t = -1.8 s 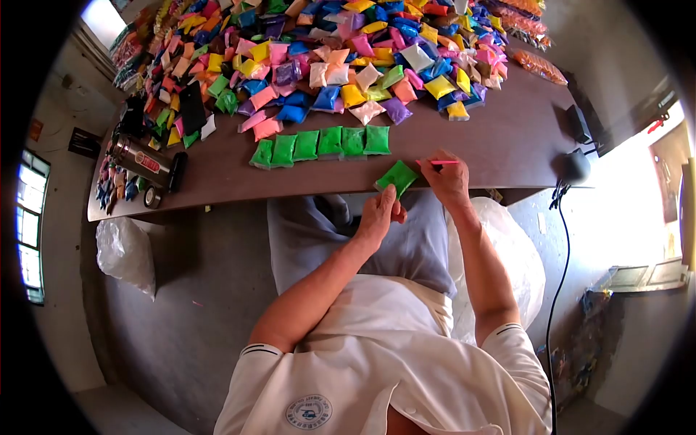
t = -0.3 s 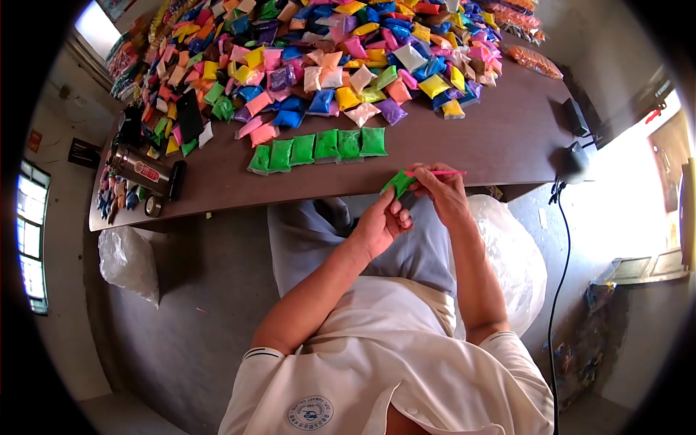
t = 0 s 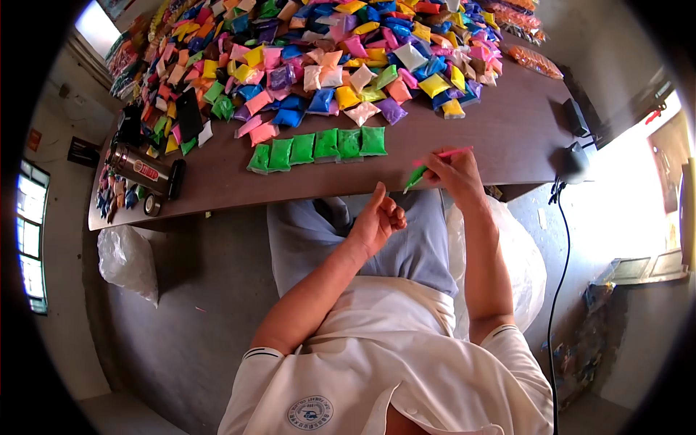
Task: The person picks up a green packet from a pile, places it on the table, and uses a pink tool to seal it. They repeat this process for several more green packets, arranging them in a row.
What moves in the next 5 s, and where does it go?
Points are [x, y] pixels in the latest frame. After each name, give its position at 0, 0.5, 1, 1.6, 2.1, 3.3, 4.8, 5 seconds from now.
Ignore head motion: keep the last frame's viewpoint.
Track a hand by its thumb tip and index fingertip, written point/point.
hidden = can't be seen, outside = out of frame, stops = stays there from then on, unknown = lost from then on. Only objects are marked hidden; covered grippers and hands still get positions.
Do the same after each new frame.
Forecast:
green packet: [414, 177] [396, 180] [395, 175] [394, 174] [391, 175] stops
thin pink tool: [446, 153] [415, 144] [454, 161] [427, 171] [426, 165] [423, 162] [440, 154] [420, 170]
left hand: [380, 182]/[386, 211] [373, 180]/[388, 207] [392, 186]/[397, 207] [388, 180]/[394, 202] [388, 180]/[393, 203] [395, 178]/[395, 205] [392, 185]/[392, 212] [393, 185]/[393, 211]
right hand: [426, 155]/[423, 159] [398, 148]/[399, 152] [432, 153]/[430, 155] [409, 171]/[412, 168] [408, 163]/[412, 161] [406, 165]/[409, 163] [414, 158]/[419, 158] [407, 172]/[410, 169]

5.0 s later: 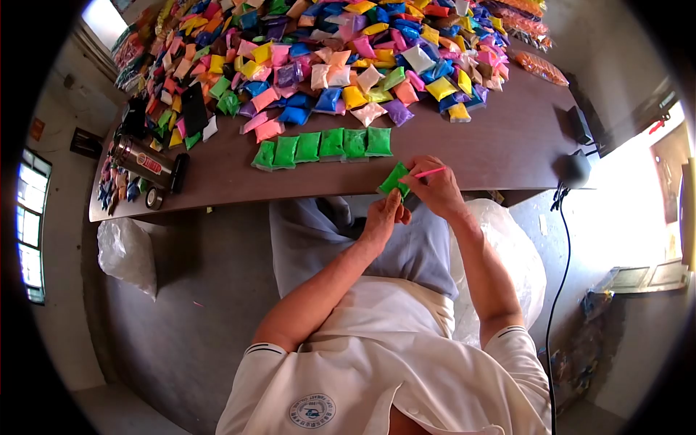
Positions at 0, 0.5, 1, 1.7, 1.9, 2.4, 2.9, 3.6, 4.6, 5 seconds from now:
thin pink tool: [425, 173] [427, 179] [430, 184] [434, 169] [430, 175] [425, 180] [417, 179] [432, 169] [419, 165] [432, 159]
left hand: [398, 186]/[396, 213] [396, 185]/[398, 213] [395, 184]/[398, 210] [394, 182]/[397, 208] [394, 185]/[397, 211] [393, 185]/[396, 211] [392, 182]/[396, 209] [392, 181]/[395, 208] [391, 184]/[394, 211] [373, 178]/[391, 207]

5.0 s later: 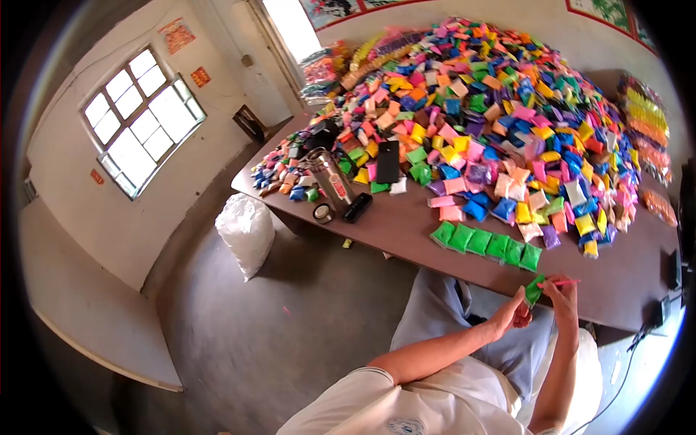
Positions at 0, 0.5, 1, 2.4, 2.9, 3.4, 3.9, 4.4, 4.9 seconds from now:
green packet: [534, 290] [534, 290] [533, 289] [518, 289] [527, 294] stops
thin pink tool: [563, 283] [563, 282] [561, 281] [547, 283] [559, 289] [562, 291] [564, 292] [556, 291] [557, 292]
left hand: [519, 284]/[520, 311] [522, 285]/[521, 307] [520, 282]/[520, 306] [514, 286]/[513, 303] [528, 291]/[525, 306] stops
right hand: [547, 280]/[548, 281] [544, 282]/[547, 283] [544, 280]/[548, 279] [529, 280]/[530, 279] [544, 282]/[543, 282] [549, 285]/[550, 289] [550, 284]/[551, 288] [547, 285]/[548, 289] [543, 284]/[545, 287]

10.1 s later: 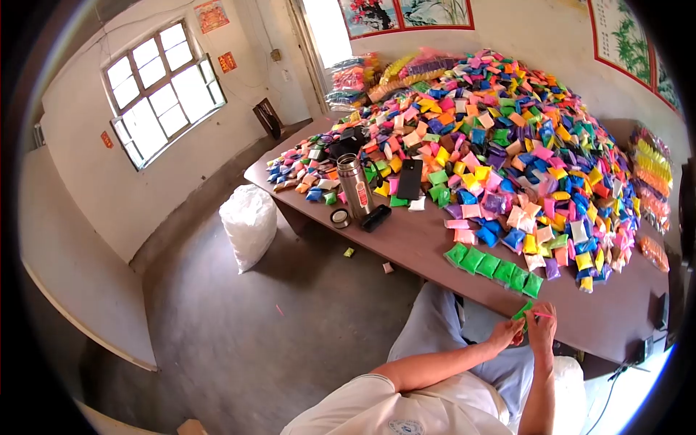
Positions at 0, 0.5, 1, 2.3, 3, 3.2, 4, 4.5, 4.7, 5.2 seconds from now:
green packet: [523, 314] [525, 315] [526, 315] [524, 316] [520, 318] [520, 318] [558, 300] [546, 291] stops
thin pink tool: [542, 314] [546, 317] [556, 314] [586, 304] [603, 295] stops
left hand: [524, 314]/[519, 330] [523, 315]/[517, 332] [523, 316]/[517, 332] [520, 318]/[515, 333] [518, 322]/[511, 335] [519, 323]/[510, 335] [512, 325]/[502, 339] [493, 323]/[487, 334] [491, 323]/[485, 335] [511, 329]/[503, 338]
right hand: [531, 309]/[535, 310] [537, 310]/[539, 312] [545, 309]/[547, 310] [580, 300]/[580, 304] [605, 304]/[608, 305] [570, 321]/[569, 324] [562, 300]/[564, 300] [554, 290]/[562, 284] [553, 292]/[555, 288] [560, 285]/[559, 284]

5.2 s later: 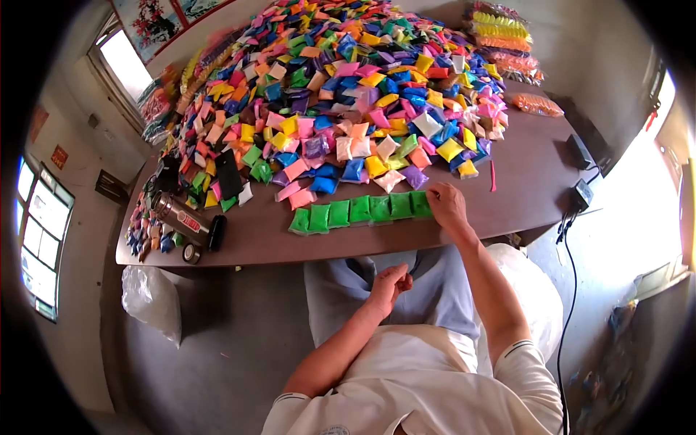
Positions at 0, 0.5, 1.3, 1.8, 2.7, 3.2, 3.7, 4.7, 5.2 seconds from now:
green packet: hidden hidden hidden hidden [442, 187] [429, 241] [429, 256] [424, 263] [426, 270]
left hand: [403, 263]/[401, 276] [404, 221]/[401, 238] [390, 214]/[391, 232] [387, 214]/[390, 233] [392, 221]/[397, 239] [415, 246]/[424, 259] [414, 262]/[422, 275] [411, 269]/[421, 283] [407, 267]/[420, 281]
right hand: [431, 190]/[431, 189] [429, 156]/[429, 143] [437, 129]/[438, 117] [444, 129]/[445, 122] [450, 177]/[445, 175] [431, 235]/[427, 237] [426, 254]/[421, 263] [433, 259]/[418, 254] [417, 264]/[424, 261]

